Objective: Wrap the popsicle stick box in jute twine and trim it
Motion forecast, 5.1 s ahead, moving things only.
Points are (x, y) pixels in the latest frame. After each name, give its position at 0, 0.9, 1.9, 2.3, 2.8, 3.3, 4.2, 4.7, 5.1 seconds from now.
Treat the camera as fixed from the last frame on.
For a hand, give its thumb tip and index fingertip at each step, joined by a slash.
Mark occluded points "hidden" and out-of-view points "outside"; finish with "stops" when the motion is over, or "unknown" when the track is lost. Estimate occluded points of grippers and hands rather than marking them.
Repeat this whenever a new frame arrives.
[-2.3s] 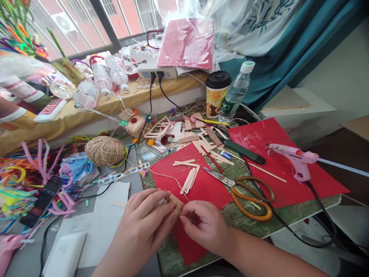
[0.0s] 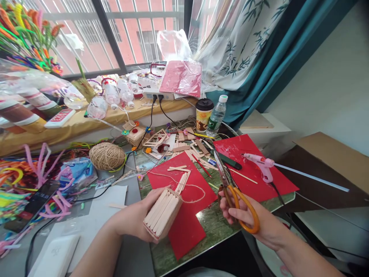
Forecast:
popsicle stick box: (163, 214) (158, 195) (158, 193) (160, 194) (161, 194) (160, 193) (159, 202) (161, 208) (165, 206)
orange-handled scissors: (229, 190) (216, 217) (203, 220) (193, 214) (188, 209) (186, 207) (201, 194) (208, 190) (210, 188)
strand of jute twine: (191, 185) (181, 186) (176, 181) (173, 178) hidden hidden (185, 166) stops
left hand: (155, 243)/(166, 188) (163, 210)/(154, 173) (161, 206)/(153, 172) (160, 205)/(155, 174) (159, 204)/(159, 177) (157, 201)/(159, 178) (162, 218)/(154, 176) (156, 229)/(163, 185) (155, 210)/(162, 180)
right hand: (229, 210)/(222, 197) (245, 271)/(199, 236) (202, 229)/(195, 240) (186, 218)/(186, 228) (180, 211)/(185, 220) (178, 209)/(183, 220) (196, 194)/(196, 205) (213, 201)/(214, 195) (189, 193)/(179, 186)

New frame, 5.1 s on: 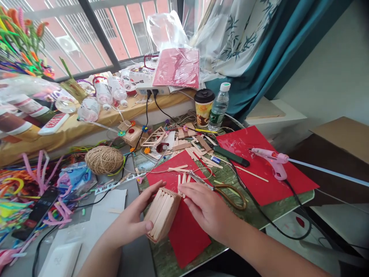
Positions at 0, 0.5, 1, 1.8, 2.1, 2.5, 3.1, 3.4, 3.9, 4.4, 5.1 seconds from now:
popsicle stick box: (162, 215) (161, 215) (161, 214) (162, 217) (162, 217) (163, 211) (170, 204) (170, 205) (171, 209) (169, 200) (166, 194)
left hand: (149, 222)/(160, 185) (160, 213)/(163, 188) (159, 212)/(163, 189) (161, 218)/(165, 191) (161, 246)/(164, 195) (152, 228)/(155, 193) (155, 217)/(168, 212) (163, 229)/(171, 209) (170, 233)/(164, 191) (169, 217)/(173, 203) (157, 208)/(158, 199)
right hand: (188, 200)/(177, 193) (173, 198)/(163, 190) (176, 208)/(173, 181) (175, 213)/(168, 186) (175, 217)/(172, 181) (174, 231)/(171, 187) (173, 217)/(172, 188) (175, 217)/(170, 192) (176, 220)/(169, 194) (176, 217)/(176, 210) (204, 180)/(206, 199)

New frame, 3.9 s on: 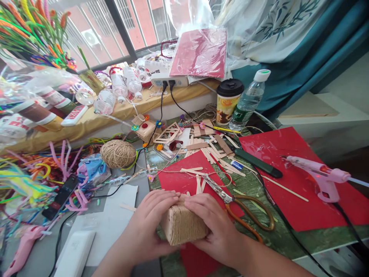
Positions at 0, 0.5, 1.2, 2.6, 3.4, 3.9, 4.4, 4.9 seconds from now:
popsicle stick box: (183, 222) (182, 211) (179, 201) (162, 202) (162, 202) (162, 202) (192, 241) (201, 256)
strand of jute twine: (197, 173) (197, 173) (197, 173) (197, 173) (173, 177) (182, 179) (182, 179) (196, 182)
left hand: (182, 250)/(178, 201) (181, 229)/(187, 214) (168, 215)/(169, 207) unknown
right hand: (188, 234)/(183, 205) (190, 237)/(190, 228) (226, 194)/(227, 217) unknown

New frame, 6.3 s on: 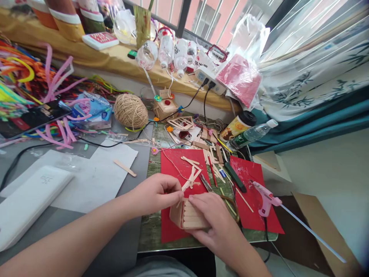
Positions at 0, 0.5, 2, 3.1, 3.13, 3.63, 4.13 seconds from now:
popsicle stick box: (190, 215) (169, 194) (175, 194) (175, 194) (175, 194) (175, 194) (179, 185)
strand of jute twine: (182, 175) (161, 152) (164, 183) (161, 180) (161, 180) (162, 178) (173, 203)
left hand: (182, 195)/(175, 203) (132, 136)/(135, 146) (166, 230)/(164, 233) (159, 215)/(164, 217) (159, 216)/(164, 218) (159, 213)/(163, 210) (161, 196)/(169, 197)
right hand: (190, 224)/(188, 200) (174, 206)/(160, 208) (190, 220)/(189, 223) (187, 213)/(189, 216) (187, 213)/(190, 216) (187, 213)/(189, 216) (188, 208)/(188, 210)

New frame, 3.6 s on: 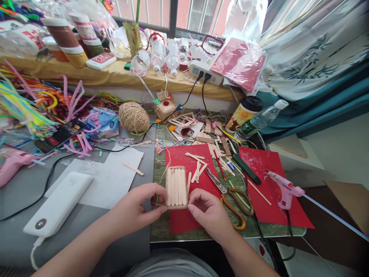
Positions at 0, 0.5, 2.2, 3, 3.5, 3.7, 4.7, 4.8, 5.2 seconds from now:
popsicle stick box: (176, 188) (180, 179) (186, 175) (189, 175) (189, 175) (189, 175) (189, 175) (189, 175) (192, 178)
pink hot glue gun: (285, 189) (285, 189) hidden (220, 218) (218, 216) (218, 217) (218, 220) (219, 220) (224, 226)
strand of jute twine: (163, 174) (176, 197) (181, 192) (184, 191) (184, 192) (184, 192) (184, 193) (184, 193) (187, 195)
left hand: (162, 206)/(165, 203) (162, 190)/(169, 191) (174, 189)/(178, 190) (175, 188)/(179, 190) (175, 188)/(179, 189) (175, 188)/(179, 189) (176, 188)/(180, 189) (177, 188)/(181, 190) (175, 191)/(180, 192)

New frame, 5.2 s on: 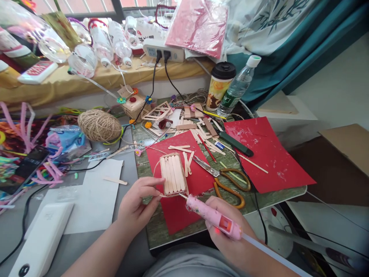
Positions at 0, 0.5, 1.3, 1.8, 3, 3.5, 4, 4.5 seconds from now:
pink hot glue gun: (213, 217) (225, 218) (221, 217) (223, 216) (213, 227) (210, 226) (209, 225) (213, 224)
left hand: (157, 194)/(160, 195) (162, 194)/(166, 196) stops
right hand: (209, 221)/(209, 225) (217, 219)/(217, 224) (216, 218)/(214, 223) (218, 215)/(216, 219) (210, 228)/(215, 235) (209, 230)/(211, 234) (211, 230)/(214, 235) (211, 227)/(217, 234)

